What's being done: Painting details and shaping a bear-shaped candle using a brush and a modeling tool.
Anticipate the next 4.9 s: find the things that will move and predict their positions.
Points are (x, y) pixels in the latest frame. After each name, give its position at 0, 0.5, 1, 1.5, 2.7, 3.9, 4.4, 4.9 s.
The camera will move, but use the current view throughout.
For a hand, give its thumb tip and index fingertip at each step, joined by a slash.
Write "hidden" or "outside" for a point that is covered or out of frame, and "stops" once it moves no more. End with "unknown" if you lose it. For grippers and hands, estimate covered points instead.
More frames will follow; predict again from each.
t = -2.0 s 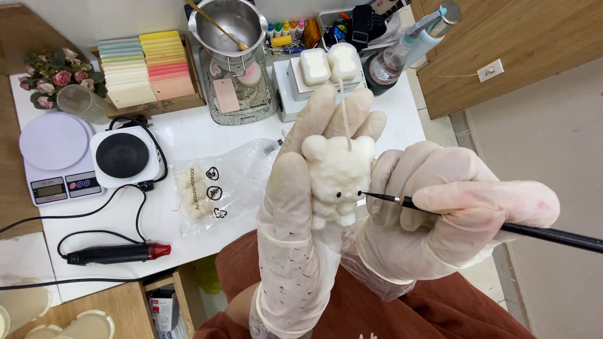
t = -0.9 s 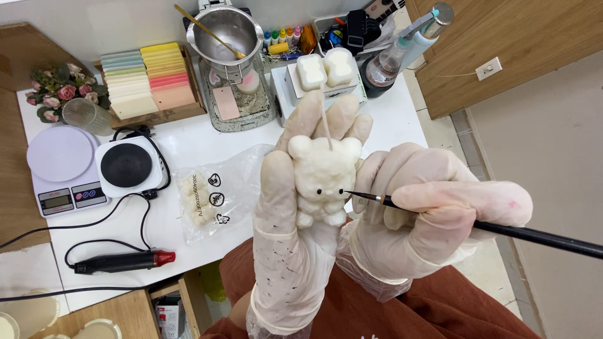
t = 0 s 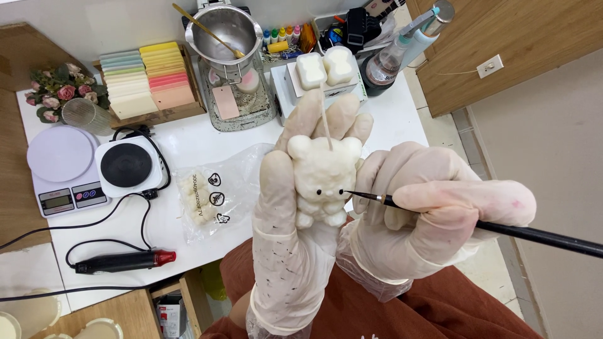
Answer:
large white bear-shaped candle: (324, 179) (324, 179) (323, 178) (325, 180) (325, 180) (332, 185) stops
thin black paintbrush: (488, 227) (484, 228) (482, 227) (485, 228) (489, 225) (510, 240) stops
left hand: (265, 160)/(312, 97) (264, 162)/(310, 96) (265, 160)/(312, 96) (264, 162)/(312, 97) (264, 162)/(314, 95) (278, 168)/(319, 99) stops
right hand: (467, 221)/(436, 194) (462, 219)/(432, 192) (462, 219)/(432, 192) (465, 216)/(439, 196) (471, 219)/(437, 194) (481, 233)/(449, 203) stops

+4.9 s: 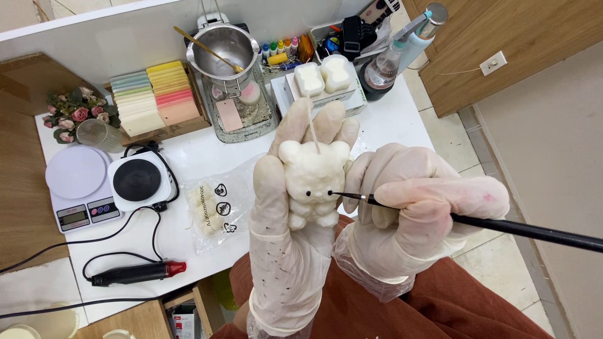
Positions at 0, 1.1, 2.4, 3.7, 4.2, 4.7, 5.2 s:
left hand: (257, 167)/(301, 105) (259, 165)/(300, 106) (261, 160)/(306, 101) (264, 155)/(308, 103) (266, 164)/(310, 106) stops
right hand: (440, 215)/(418, 192) (433, 210)/(407, 195) (461, 218)/(410, 197) (460, 215)/(398, 204) (461, 215)/(398, 207) (462, 207)/(420, 196) (461, 204)/(411, 190)

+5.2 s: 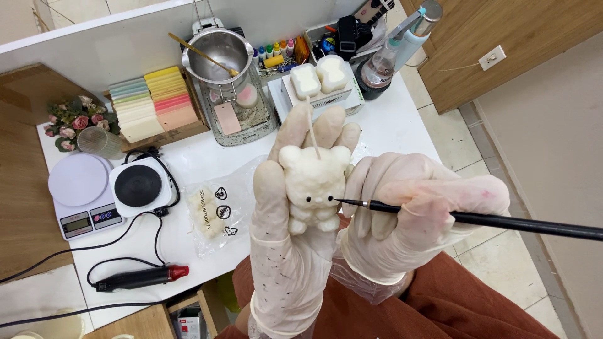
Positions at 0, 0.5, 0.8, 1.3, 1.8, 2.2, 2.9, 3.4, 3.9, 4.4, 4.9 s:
large white bear-shaped candle: (314, 187) (313, 188) (315, 188) (313, 187) (313, 189) (314, 192) (250, 177) (195, 184) (187, 230) (188, 270) (195, 270)
thin black paintbrush: (472, 218) (473, 216) (474, 215) (471, 214) (471, 218) (475, 221) (340, 257) (295, 209) (303, 209) (296, 208) (298, 222)
left hand: (258, 171)/(300, 112) (256, 170)/(300, 111) (257, 163)/(300, 113) (255, 169)/(300, 110) (255, 172)/(302, 112) (259, 174)/(302, 114) (193, 172)/(232, 116) (143, 187)/(172, 138) (147, 234)/(164, 198) (150, 280)/(162, 244) (156, 280)/(169, 243)
right hand: (451, 208)/(402, 193) (450, 207)/(387, 210) (443, 199)/(393, 201) (448, 201)/(403, 197) (439, 202)/(400, 198) (445, 211)/(381, 210) (406, 139)/(398, 134) (306, 181)/(304, 173) (307, 198)/(303, 187) (304, 197)/(292, 188) (303, 226)/(293, 226)

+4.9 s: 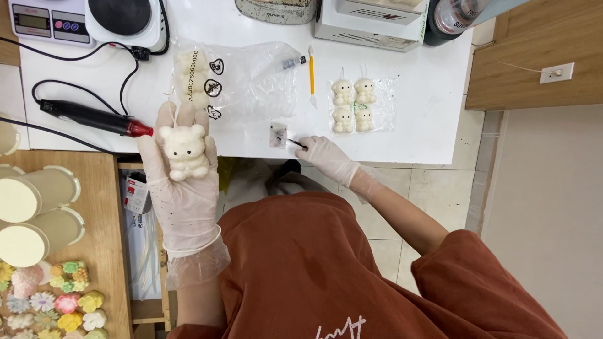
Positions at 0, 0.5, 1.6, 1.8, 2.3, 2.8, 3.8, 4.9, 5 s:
large white bear-shaped candle: (185, 152) (187, 154) (231, 80) (249, 61) (270, 9) outside outside stops
thin black paintbrush: (311, 151) (298, 140) (317, 155) stops
yellow modeling tool with white tips: (312, 76) (312, 76) (447, 107) (528, 199) hidden (514, 219) (501, 216) (502, 214) (503, 212)
left hand: (136, 143)/(163, 106) (139, 146)/(167, 111) (101, 26)/outside outside outside outside outside outside outside
right hand: (309, 156)/(299, 151) (286, 141)/(290, 136) (457, 71)/(452, 83) outside/(577, 135) unknown

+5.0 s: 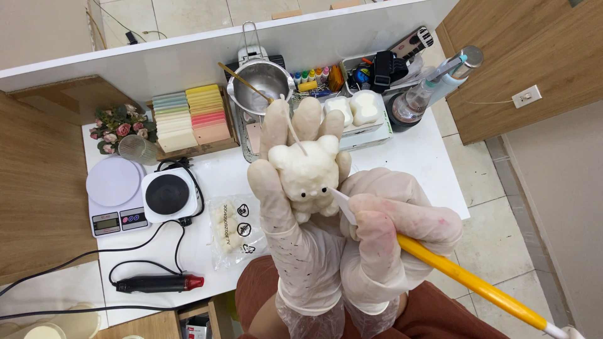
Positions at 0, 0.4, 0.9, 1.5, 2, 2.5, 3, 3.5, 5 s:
large white bear-shaped candle: (307, 178) (307, 178) (309, 176) (312, 177) (309, 176) (301, 169) (273, 138) (273, 146) (334, 185)
yellow modeling tool with white tips: (450, 268) (450, 267) (452, 267) (453, 267) (453, 259) (450, 219) (350, 272) (409, 270) (459, 230)
left hand: (245, 170)/(275, 106) (245, 172)/(275, 105) (246, 171)/(277, 104) (250, 169)/(281, 107) (248, 170)/(280, 103) (241, 159)/(277, 101) (224, 130)/(247, 82) (217, 134)/(253, 86) (288, 146)/(342, 114)
right hand: (375, 218)/(365, 217) (374, 215)/(366, 213) (376, 306)/(363, 300) (390, 278)/(370, 279) (382, 211)/(383, 208) (387, 185)/(396, 193) (296, 246)/(301, 243) (349, 237)/(344, 236) (414, 220)/(399, 214)

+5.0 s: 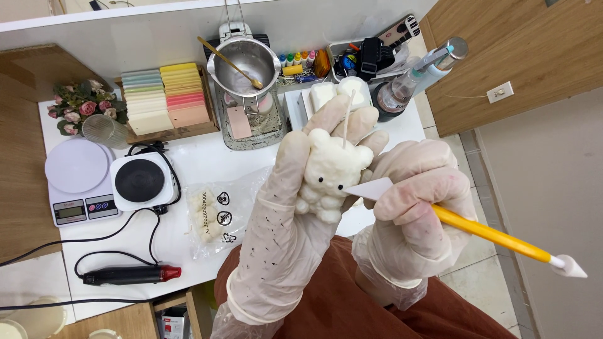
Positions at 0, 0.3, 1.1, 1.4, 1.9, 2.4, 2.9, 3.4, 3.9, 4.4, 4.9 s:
large white bear-shaped candle: (332, 176) (332, 176) (332, 176) (333, 176) (334, 176) (334, 176) (334, 177) (326, 172) (245, 157) (223, 157) (197, 212)
yellow modeling tool with white tips: (462, 223) (461, 222) (462, 221) (464, 220) (462, 220) (462, 220) (461, 220) (458, 221) (334, 325) (388, 291) (308, 188)
left hand: (284, 133)/(339, 101) (282, 134)/(339, 101) (286, 137)/(340, 102) (285, 136)/(340, 101) (286, 138)/(340, 103) (287, 135)/(341, 101) (289, 138)/(342, 103) (275, 141)/(329, 98) (177, 162)/(213, 93) (153, 155)/(190, 87) (164, 204)/(182, 178)
right hand: (417, 213)/(398, 207) (413, 208)/(399, 206) (419, 207)/(397, 204) (421, 202)/(399, 203) (421, 200)/(403, 198) (418, 201)/(401, 198) (415, 202)/(397, 205) (420, 206)/(401, 201) (289, 301)/(288, 295) (333, 265)/(328, 262) (302, 200)/(314, 207)

